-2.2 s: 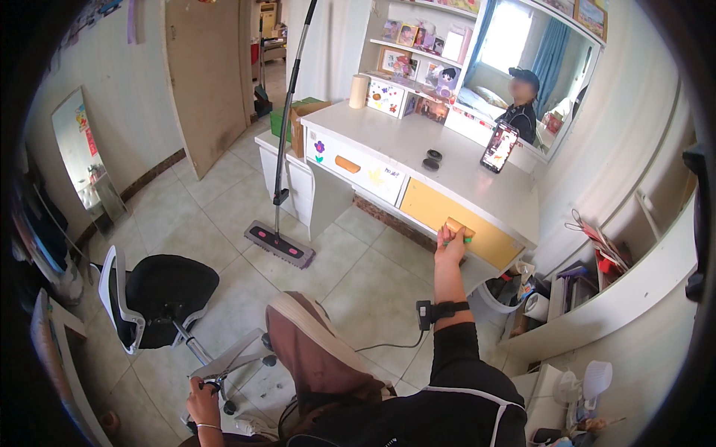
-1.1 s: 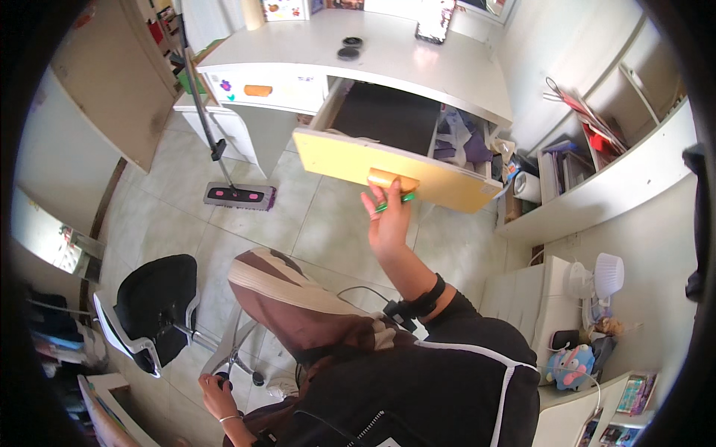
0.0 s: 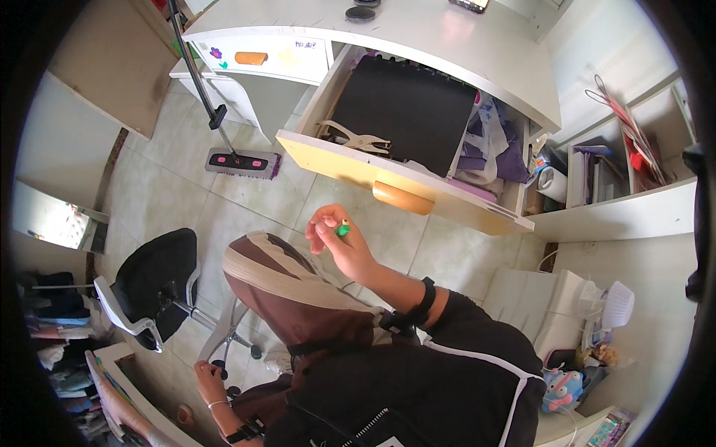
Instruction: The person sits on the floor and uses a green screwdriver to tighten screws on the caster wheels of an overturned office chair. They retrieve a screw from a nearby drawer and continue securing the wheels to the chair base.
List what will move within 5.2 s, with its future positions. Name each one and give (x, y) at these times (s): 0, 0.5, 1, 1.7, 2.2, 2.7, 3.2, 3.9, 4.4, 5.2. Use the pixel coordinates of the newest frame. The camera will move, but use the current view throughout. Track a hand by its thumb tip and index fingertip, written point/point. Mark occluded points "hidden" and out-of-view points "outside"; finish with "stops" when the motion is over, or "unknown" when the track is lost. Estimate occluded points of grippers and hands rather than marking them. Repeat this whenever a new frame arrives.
green lighter: (342, 229) (376, 114) (354, 88) (306, 149) (233, 318) (223, 345) (235, 348) (243, 332) (238, 333) (249, 360)
metal hole-punch pliers: (358, 139) (358, 139) (325, 145) (281, 155) (216, 338) (207, 361) (235, 363) (242, 348) (236, 346) (240, 364)
left hand: (219, 371)/(214, 371) (224, 369)/(217, 366) (232, 368)/(218, 359) (225, 378)/(207, 368) (218, 370)/(206, 360) (212, 384)/(199, 376) (228, 377)/(217, 365) (237, 369)/(229, 361) (232, 361)/(229, 354) (233, 360)/(242, 359)
right hand: (321, 225)/(315, 224) (375, 119)/(385, 112) (359, 97)/(364, 83) (291, 140)/(286, 149) (216, 319)/(221, 319) (213, 351)/(212, 347) (233, 365)/(226, 354) (236, 345)/(238, 343) (232, 343)/(231, 342) (239, 359)/(232, 361)

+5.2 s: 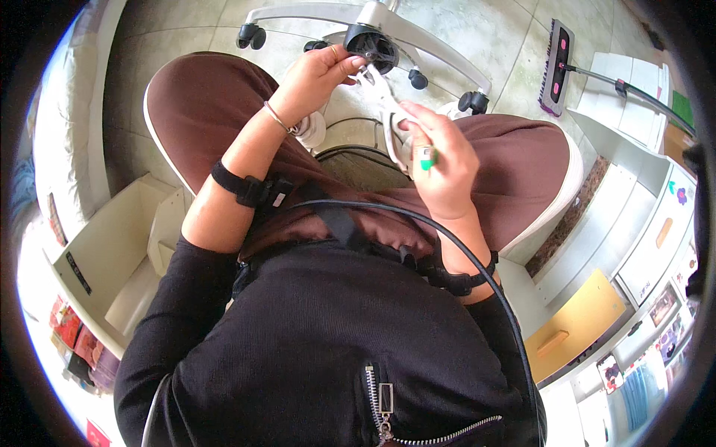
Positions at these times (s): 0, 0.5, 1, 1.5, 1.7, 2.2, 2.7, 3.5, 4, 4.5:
green lighter: (427, 158) (499, 161) (574, 241) (586, 362) (581, 345) (573, 219) (430, 75) (395, 62) (394, 57) (408, 42)
metal hole-punch pliers: (385, 103) (434, 103) (551, 156) (594, 336) (588, 320) hidden hidden hidden hidden hidden
left hand: (362, 63)/(357, 72) (366, 61)/(383, 75) (356, 60)/(363, 64) (344, 31)/(349, 42) (347, 31)/(358, 38) (352, 46)/(352, 38) (373, 70)/(363, 23) (364, 65)/(364, 28) stops
right hand: (415, 122)/(410, 105) (472, 125)/(463, 107) (571, 208)/(571, 184) (593, 352)/(595, 346) (581, 340)/(580, 338) (564, 198)/(570, 188) (398, 77)/(407, 64) (387, 65)/(394, 56) (389, 61)/(395, 50) (387, 51)/(400, 46)

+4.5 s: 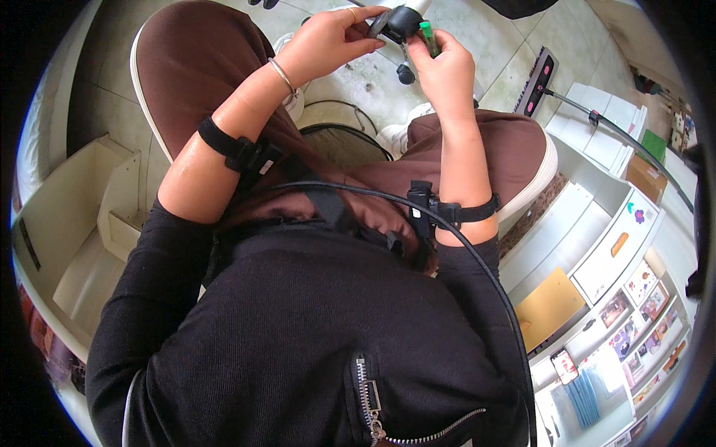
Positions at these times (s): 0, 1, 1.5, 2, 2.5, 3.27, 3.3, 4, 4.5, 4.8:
green lighter: (428, 38) (438, 59) (432, 57) (429, 74) (415, 72) (412, 67) (416, 65) (450, 65) (438, 66) (435, 67)
left hand: (378, 45)/(387, 12) (393, 50)/(387, 56) (399, 50)/(391, 59) (397, 52)/(389, 59) (391, 54)/(389, 55) (389, 57)/(392, 54) (389, 57)/(392, 54) (389, 60)/(389, 57) (388, 63)/(390, 57) (391, 67)/(393, 62)
right hand: (407, 40)/(417, 40) (412, 50)/(427, 45) (412, 55)/(423, 49) (409, 69)/(414, 83) (424, 52)/(411, 89) (422, 46)/(407, 80) (425, 45)/(409, 79) (461, 50)/(433, 76) (416, 53)/(422, 41) (420, 55)/(425, 46)

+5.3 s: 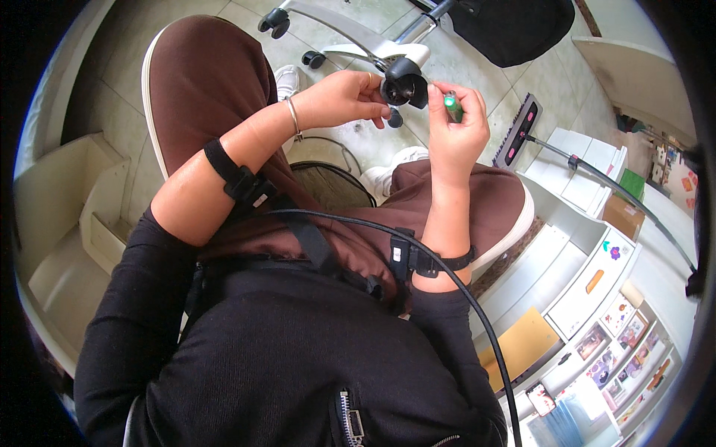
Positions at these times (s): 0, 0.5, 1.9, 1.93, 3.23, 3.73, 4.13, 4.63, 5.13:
green lighter: (453, 106) (426, 103) (421, 95) (422, 94) (434, 106) (410, 124) (409, 117) (406, 112) (399, 110)
left hand: (385, 112)/(388, 106) (385, 109)/(389, 96) (383, 100)/(396, 60) stops
right hand: (431, 88)/(437, 88) (406, 98)/(420, 94) (402, 90)/(393, 99) (401, 91)/(393, 98) (418, 103)/(425, 110) (423, 102)/(408, 140) (421, 97)/(410, 134) (417, 94)/(403, 129) (415, 92)/(399, 127)

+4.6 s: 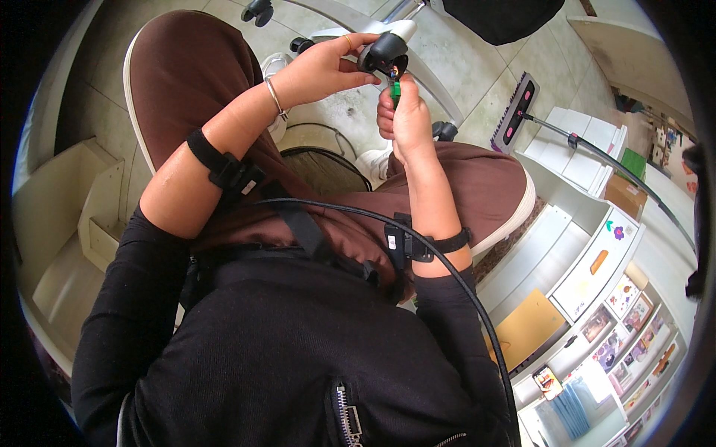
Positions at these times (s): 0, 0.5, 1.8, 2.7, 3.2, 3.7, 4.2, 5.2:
green lighter: (396, 91) (389, 89) (405, 89) (455, 84) (395, 84) (403, 76) (424, 82) (431, 92)
left hand: (371, 80)/(380, 39) (371, 79)/(380, 40) (371, 90)/(376, 63) (369, 78)/(375, 40) (352, 70)/(372, 31) (352, 47)/(356, 13) (384, 64)/(384, 42) (391, 71)/(388, 71)
right hand: (407, 72)/(394, 108) (404, 70)/(390, 106) (391, 78)/(397, 71) (437, 67)/(436, 73) (370, 77)/(366, 75) (377, 66)/(381, 62) (398, 73)/(411, 55) (408, 81)/(418, 64)

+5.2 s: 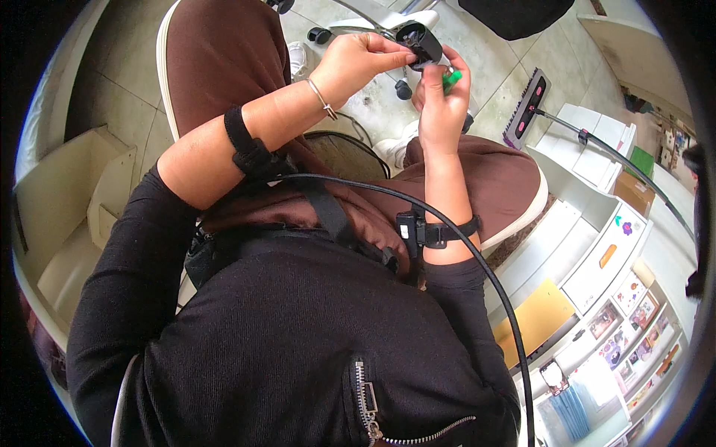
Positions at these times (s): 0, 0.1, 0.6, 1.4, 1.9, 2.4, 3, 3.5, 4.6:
green lighter: (451, 79) (449, 67) (443, 70) (456, 72) (454, 72) (450, 75) (442, 74) (443, 69) (420, 78)
left hand: (413, 58)/(409, 59) (413, 57)/(409, 57) (410, 57)/(407, 55) (402, 61)/(404, 59) (408, 54)/(402, 61) (410, 52)/(403, 60) (401, 48)/(394, 53) (401, 55)/(398, 57) (407, 67)/(411, 36)
right hand: (430, 68)/(438, 53) (438, 63)/(429, 53) (414, 65)/(433, 50) (426, 60)/(442, 46) (424, 61)/(439, 46) (422, 64)/(441, 46) (419, 64)/(440, 44) (432, 70)/(429, 71) (413, 76)/(403, 87)

